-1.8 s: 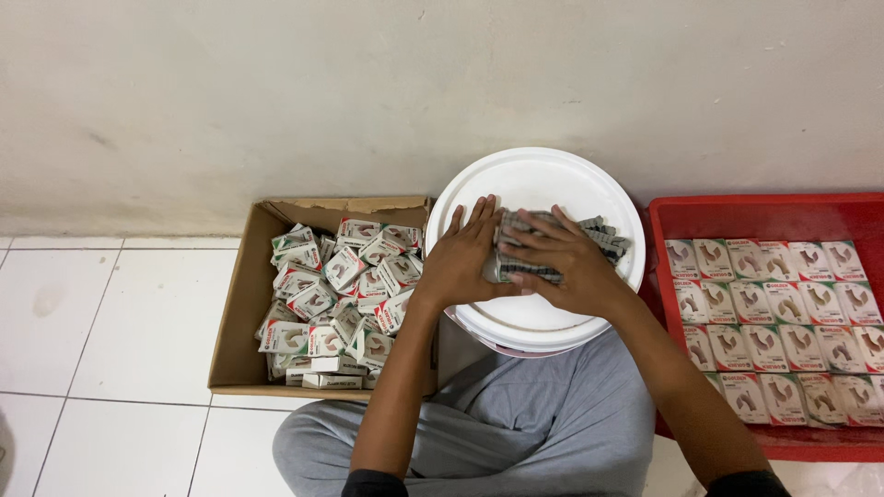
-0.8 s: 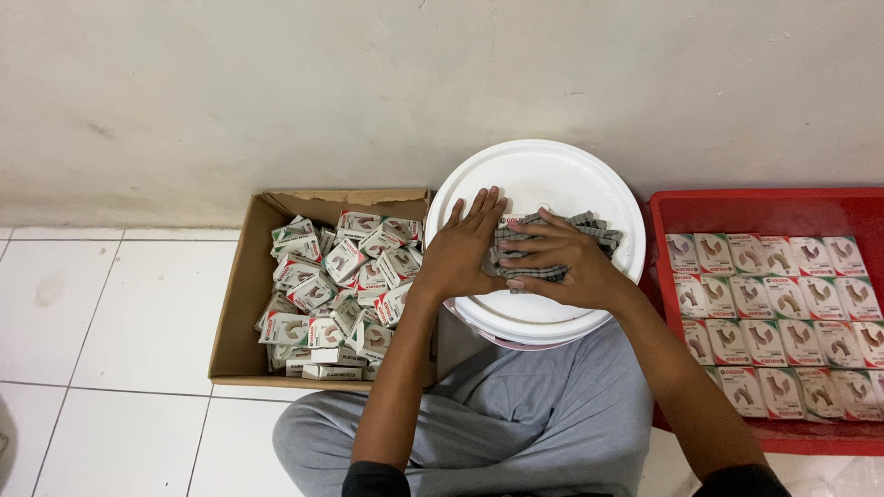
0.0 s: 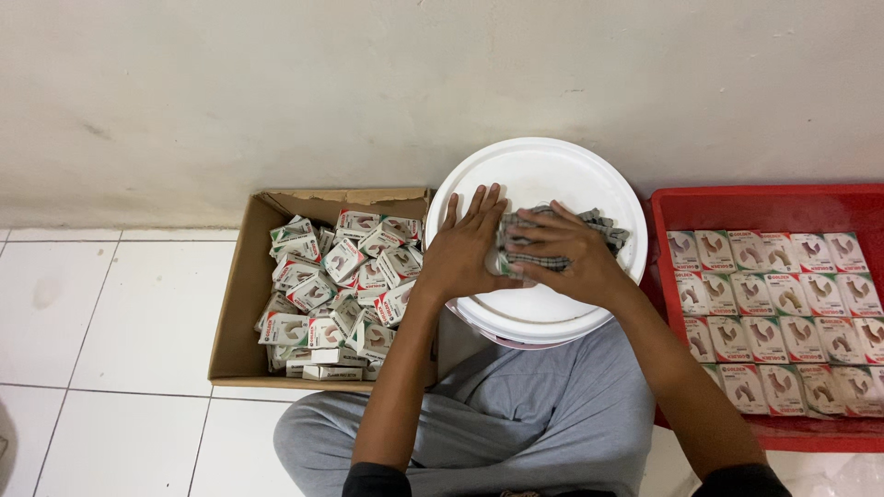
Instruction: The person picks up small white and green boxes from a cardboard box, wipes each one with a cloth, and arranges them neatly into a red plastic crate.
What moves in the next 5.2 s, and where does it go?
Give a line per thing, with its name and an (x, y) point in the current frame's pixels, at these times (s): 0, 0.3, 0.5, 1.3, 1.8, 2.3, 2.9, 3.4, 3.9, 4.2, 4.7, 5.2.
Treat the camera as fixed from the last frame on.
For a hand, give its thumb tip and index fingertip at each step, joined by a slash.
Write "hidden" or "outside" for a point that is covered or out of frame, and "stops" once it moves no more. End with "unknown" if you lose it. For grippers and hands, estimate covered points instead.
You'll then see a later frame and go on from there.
left hand: (524, 286)/(508, 201) (530, 285)/(505, 200) (513, 284)/(504, 202) (506, 284)/(504, 197) (519, 282)/(502, 199) (529, 287)/(504, 202) (528, 288)/(504, 202) (525, 286)/(505, 200) (519, 283)/(506, 199) (530, 287)/(506, 202) (523, 286)/(507, 199) (521, 285)/(506, 196)
right hand: (515, 268)/(509, 252) (518, 254)/(503, 226) (517, 280)/(503, 267) (515, 279)/(501, 264) (514, 269)/(501, 250) (513, 259)/(506, 225) (514, 257)/(507, 219) (511, 275)/(503, 250) (514, 285)/(506, 269) (516, 256)/(507, 220) (514, 272)/(509, 256) (515, 275)/(504, 255)

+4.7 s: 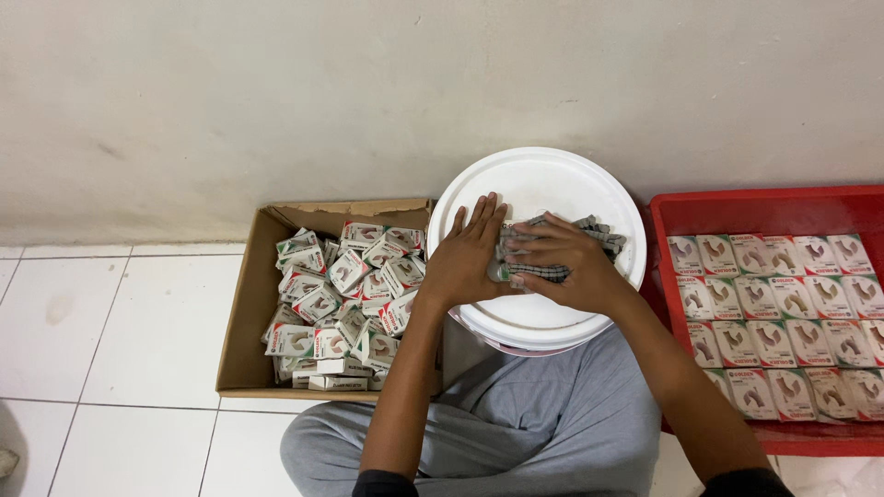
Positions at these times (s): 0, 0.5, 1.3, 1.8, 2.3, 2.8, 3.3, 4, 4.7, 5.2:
grey striped cloth: (558, 247) (559, 248) (558, 251) (560, 245) (562, 237) (557, 250) (556, 255) (598, 219) stops
left hand: (523, 293)/(506, 208) (522, 292)/(505, 205) (520, 293)/(505, 207) (528, 295)/(504, 208) (532, 296)/(505, 213) (520, 291)/(505, 211) (514, 291)/(505, 209) (530, 303)/(506, 208) (514, 289)/(513, 222) (514, 259)/(478, 245)
right hand: (514, 278)/(509, 263) (515, 281)/(504, 262) (516, 287)/(509, 273) (514, 270)/(500, 247) (522, 254)/(508, 232) (514, 276)/(499, 259) (516, 291)/(501, 272) (533, 284)/(527, 226) (529, 266)/(537, 233) (535, 253)/(556, 239)

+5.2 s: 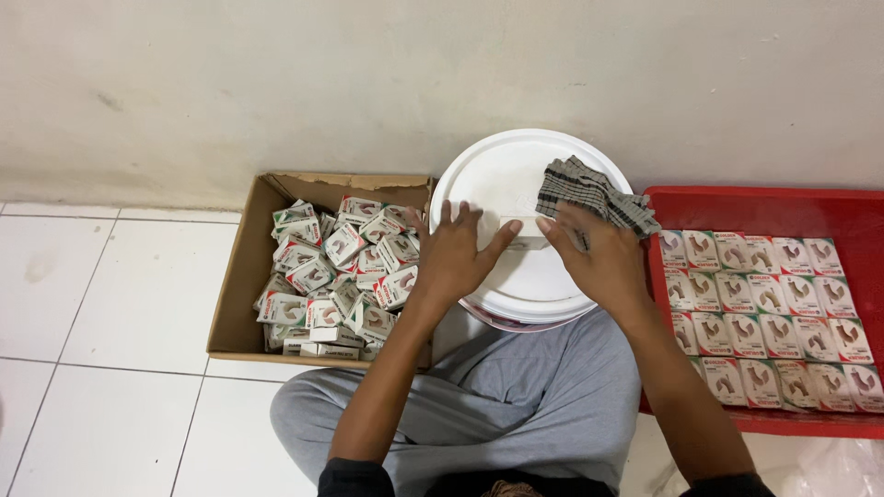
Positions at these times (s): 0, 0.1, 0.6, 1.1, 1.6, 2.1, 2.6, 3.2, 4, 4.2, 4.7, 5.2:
grey striped cloth: (595, 197) (595, 197) (595, 197) (591, 191) (551, 216) (555, 211) (557, 210) (555, 213) (555, 222) (555, 226) (555, 227) (560, 211)
left hand: (520, 223)/(482, 214) (519, 240)/(499, 236) (511, 257)/(488, 203) (528, 266)/(521, 172) (520, 261)/(506, 177) (531, 262)/(501, 180) (532, 265)/(506, 183) (532, 265)/(507, 185) (525, 264)/(504, 171) (519, 259)/(507, 174) (516, 258)/(502, 172) (531, 264)/(504, 176)
right hand: (539, 220)/(558, 211) (545, 232)/(544, 253) (534, 258)/(541, 215) (568, 195)/(571, 177) (516, 240)/(503, 225) (519, 230)/(506, 204) (525, 224)/(512, 193) (515, 232)/(509, 198) (515, 239)/(501, 224) (517, 239)/(512, 241) (517, 249)/(504, 239) (522, 226)/(512, 202)

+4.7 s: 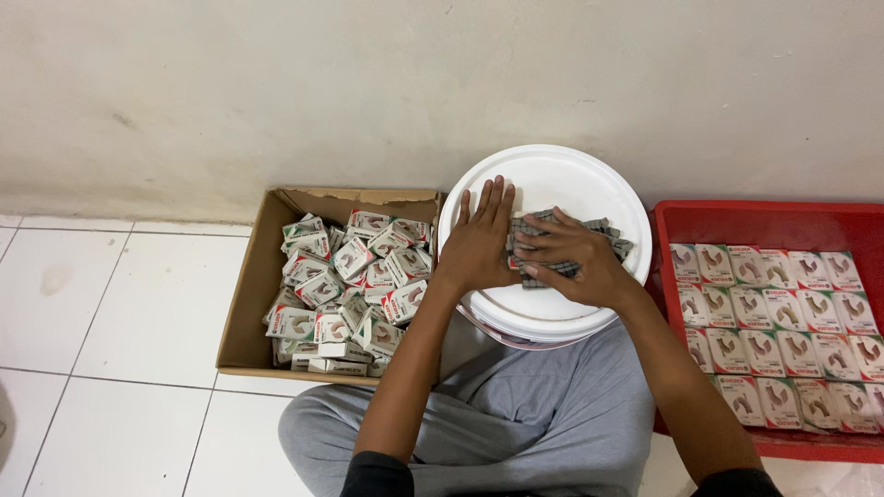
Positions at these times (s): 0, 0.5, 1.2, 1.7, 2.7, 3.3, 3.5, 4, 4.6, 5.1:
grey striped cloth: (566, 247) (571, 231) (570, 235) (576, 230) (604, 222) (615, 216) stops
small white and green box: (524, 246) (528, 243) (528, 244) (532, 243) (536, 240) (533, 237) (529, 228) (526, 250) (527, 252) (522, 234)
left hand: (526, 276)/(512, 189) (541, 283)/(514, 194) (538, 283)/(516, 197) (545, 287)/(517, 200) (546, 285)/(517, 202) (521, 281)/(514, 205) (507, 267)/(515, 191) (521, 235)/(503, 239) (522, 252)/(502, 247) (525, 277)/(491, 210)
right hand: (527, 268)/(514, 258) (532, 245)/(522, 221) (527, 253)/(518, 234) (532, 244)/(524, 218) (571, 219)/(570, 192) (552, 282)/(550, 203) (541, 264)/(543, 192) (541, 252)/(541, 241) (550, 243)/(544, 267) (551, 253)/(549, 229)

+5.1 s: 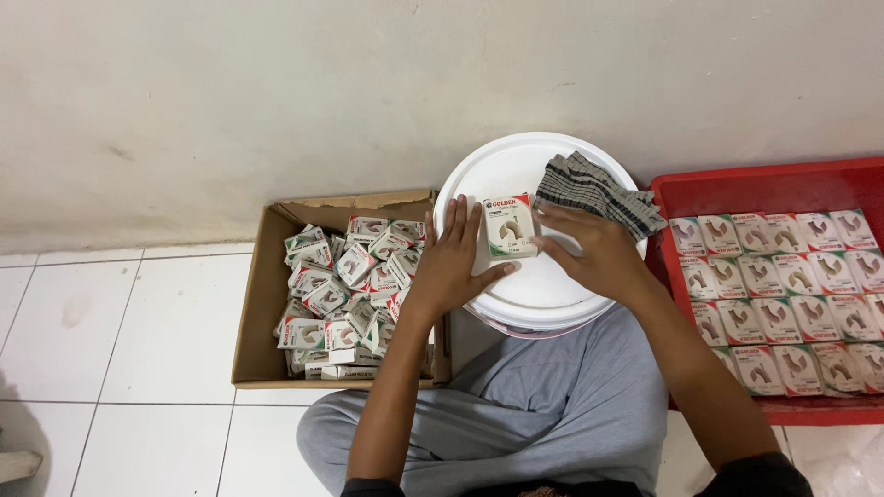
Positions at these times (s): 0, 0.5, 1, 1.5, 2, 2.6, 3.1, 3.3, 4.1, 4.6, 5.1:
grey striped cloth: (597, 195) (574, 197) (552, 223) (557, 210) (555, 205) (557, 203) (550, 217) (555, 204) (552, 221) (561, 207) (555, 218)
left hand: (517, 268)/(478, 205) (535, 265)/(506, 192) (509, 263)/(496, 180) (532, 262)/(499, 178) (537, 261)/(499, 176) (536, 264)/(500, 185) (517, 258)/(501, 184) (534, 264)/(499, 188) (508, 257)/(499, 183) (534, 264)/(501, 188) (527, 261)/(504, 183)
right hand: (540, 243)/(536, 218) (556, 199)/(549, 182) (518, 253)/(504, 231) (521, 233)/(509, 208) (524, 229)/(514, 194) (524, 228)/(516, 192) (518, 240)/(507, 217) (522, 233)/(512, 199) (517, 252)/(502, 227) (525, 228)/(517, 194) (520, 239)/(508, 220)

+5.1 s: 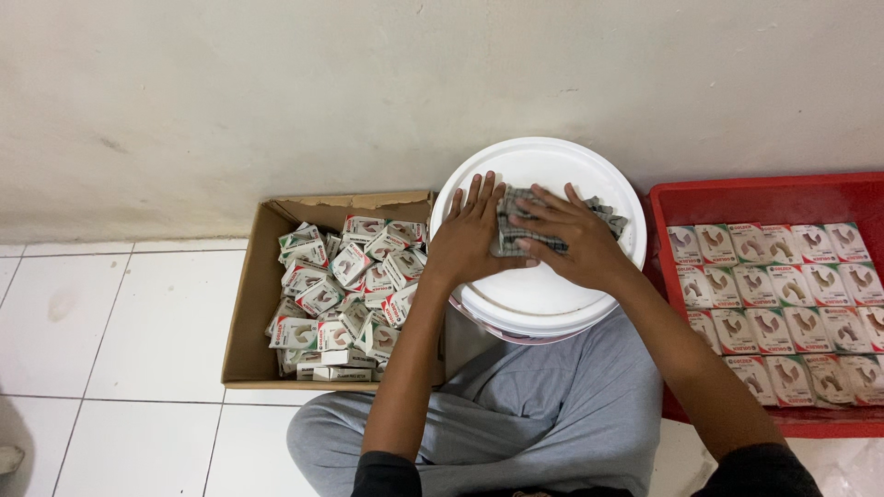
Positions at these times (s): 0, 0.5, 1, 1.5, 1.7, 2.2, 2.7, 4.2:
grey striped cloth: (555, 222) (592, 189) (582, 194) stops
small white and green box: (515, 231) (520, 231) (509, 241) (604, 243) (711, 247) (813, 268) (783, 282) (746, 279)
left hand: (526, 265)/(504, 186) (532, 274)/(499, 200) (515, 285)/(479, 213) (591, 282)/(561, 199) (683, 289)/(661, 201) (784, 302)/(760, 228) (745, 308)/(733, 257) (717, 318)/(712, 265)
right hand: (520, 244)/(509, 224) (561, 193)/(563, 171) (513, 277)/(527, 208) (599, 287)/(629, 201) (699, 294)/(742, 207) (800, 304)/(835, 247) (769, 311)/(800, 266) (736, 310)/(753, 278)

